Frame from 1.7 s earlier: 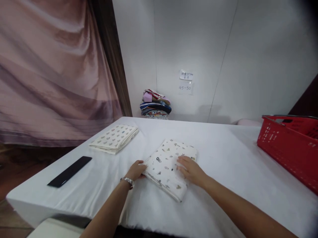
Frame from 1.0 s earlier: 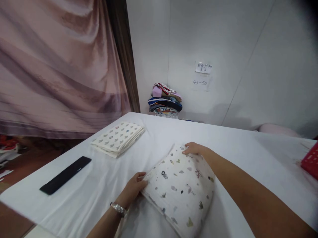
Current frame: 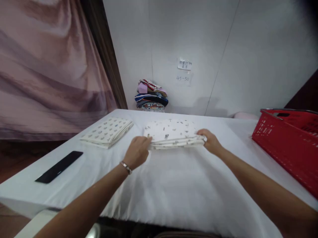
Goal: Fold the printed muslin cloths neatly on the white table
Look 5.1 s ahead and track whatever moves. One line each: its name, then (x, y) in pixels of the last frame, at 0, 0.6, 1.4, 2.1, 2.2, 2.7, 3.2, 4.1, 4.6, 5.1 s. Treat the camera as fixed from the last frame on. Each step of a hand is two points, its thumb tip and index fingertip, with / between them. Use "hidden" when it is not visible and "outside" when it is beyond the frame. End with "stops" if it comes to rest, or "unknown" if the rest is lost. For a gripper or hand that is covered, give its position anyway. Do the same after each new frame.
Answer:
white muslin cloth with small mixed prints: (172, 134) (177, 154) (175, 155) (174, 154) (174, 154) (174, 154) (174, 155) (175, 157) (173, 157) (178, 156)
left hand: (145, 151)/(153, 140) (153, 171)/(158, 165) (152, 168)/(155, 167) (170, 164)/(169, 167) (169, 168)/(168, 170) (167, 168)/(169, 168) (166, 170)/(170, 169) (163, 161)/(161, 153) (164, 165)/(161, 155) (163, 159)/(163, 151)
right hand: (199, 140)/(198, 137) (209, 167)/(202, 162) (206, 172)/(201, 171) (194, 168)/(191, 168) (194, 171)/(190, 171) (196, 171)/(191, 169) (199, 171)/(192, 169) (201, 177)/(192, 171) (185, 158)/(182, 156) (164, 165)/(165, 155)

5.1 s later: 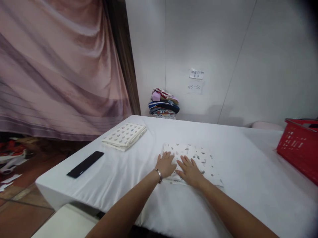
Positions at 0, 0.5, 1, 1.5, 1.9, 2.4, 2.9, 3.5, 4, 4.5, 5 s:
left hand: (176, 164)/(175, 157) (179, 161)/(175, 152) (179, 161)/(175, 152) (189, 154)/(183, 146) (180, 153)/(174, 145) (180, 153)/(175, 145) (181, 153)/(175, 146) (161, 163)/(159, 160) (169, 170)/(164, 163) (183, 183)/(184, 178) (188, 179)/(187, 179)
right hand: (177, 171)/(177, 161) (187, 183)/(187, 169) (194, 160)/(198, 150) (196, 159)/(201, 152) (196, 159)/(200, 152) (181, 152)/(183, 146) (197, 152)/(201, 146) (217, 175)/(220, 168) (219, 169)/(222, 163) (210, 182)/(204, 178) (205, 178)/(201, 179)

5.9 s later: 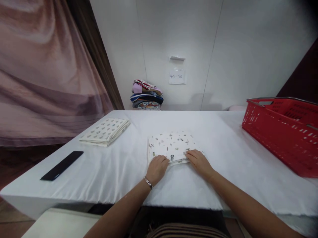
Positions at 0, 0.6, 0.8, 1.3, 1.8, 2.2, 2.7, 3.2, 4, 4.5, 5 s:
left hand: (168, 163)/(169, 163) (171, 163)/(174, 162) (174, 163)/(176, 158) (179, 170)/(181, 156) (169, 185)/(166, 165) (167, 187)/(166, 168) (146, 172)/(147, 170) (153, 172)/(150, 173) (153, 169)/(150, 173) (149, 172)/(149, 173) (149, 165)/(149, 168)
right hand: (190, 158)/(184, 156) (191, 160)/(186, 159) (191, 159)/(186, 158) (189, 159)/(185, 152) (181, 166)/(180, 153) (167, 172)/(163, 158) (164, 168)/(160, 163) (154, 164)/(152, 165) (153, 162)/(154, 166) (153, 167)/(153, 170) (153, 172)/(151, 175)

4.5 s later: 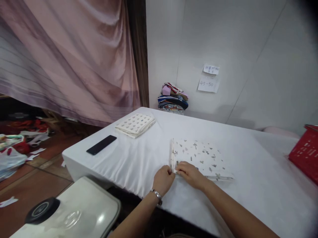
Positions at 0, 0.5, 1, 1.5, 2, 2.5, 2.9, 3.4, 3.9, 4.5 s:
white muslin cloth with small mixed prints: (198, 158) (198, 159) (197, 158) (196, 159) (196, 160) (195, 159) (205, 159) (224, 164) (223, 163) (221, 162)
left hand: (170, 174)/(171, 176) (172, 168)/(172, 170) (182, 163)/(182, 154) (184, 159)/(182, 151) (182, 151)/(179, 145) (175, 147)/(172, 143) (184, 151)/(179, 145) (198, 158)/(192, 148) (193, 147)/(193, 141) (191, 146)/(194, 144)
right hand: (178, 171)/(177, 175) (178, 176)/(175, 178) (203, 170)/(200, 162) (220, 164)/(218, 158) (206, 154)/(207, 148) (214, 153)/(218, 153) (225, 151)/(227, 153) (202, 166)/(202, 154) (198, 181)/(199, 164) (200, 181)/(198, 165)

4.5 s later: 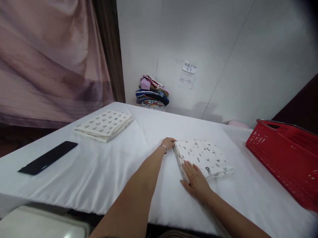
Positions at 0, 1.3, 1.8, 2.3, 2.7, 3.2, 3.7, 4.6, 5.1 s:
left hand: (173, 145)/(177, 142) (177, 146)/(178, 148) (175, 147)/(177, 149) (176, 145)/(181, 144) (184, 153)/(183, 145) (192, 157)/(189, 148) (202, 167)/(195, 155) (201, 171)/(196, 158) unknown
right hand: (183, 180)/(181, 165) (184, 181)/(182, 167) (184, 181)/(182, 167) (186, 181)/(182, 167) (184, 181)/(182, 166) (191, 194)/(188, 174) (234, 162)/(234, 167) (231, 172)/(230, 170) (235, 170)/(230, 167)

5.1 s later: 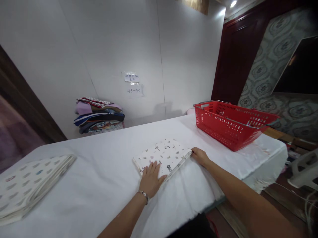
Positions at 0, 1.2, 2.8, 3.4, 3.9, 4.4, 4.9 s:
right hand: (193, 154)/(189, 153) (176, 155)/(175, 148) (180, 151)/(184, 149) (162, 176)/(160, 175) (145, 187)/(143, 185) (145, 186)/(142, 185) (147, 178)/(146, 181)

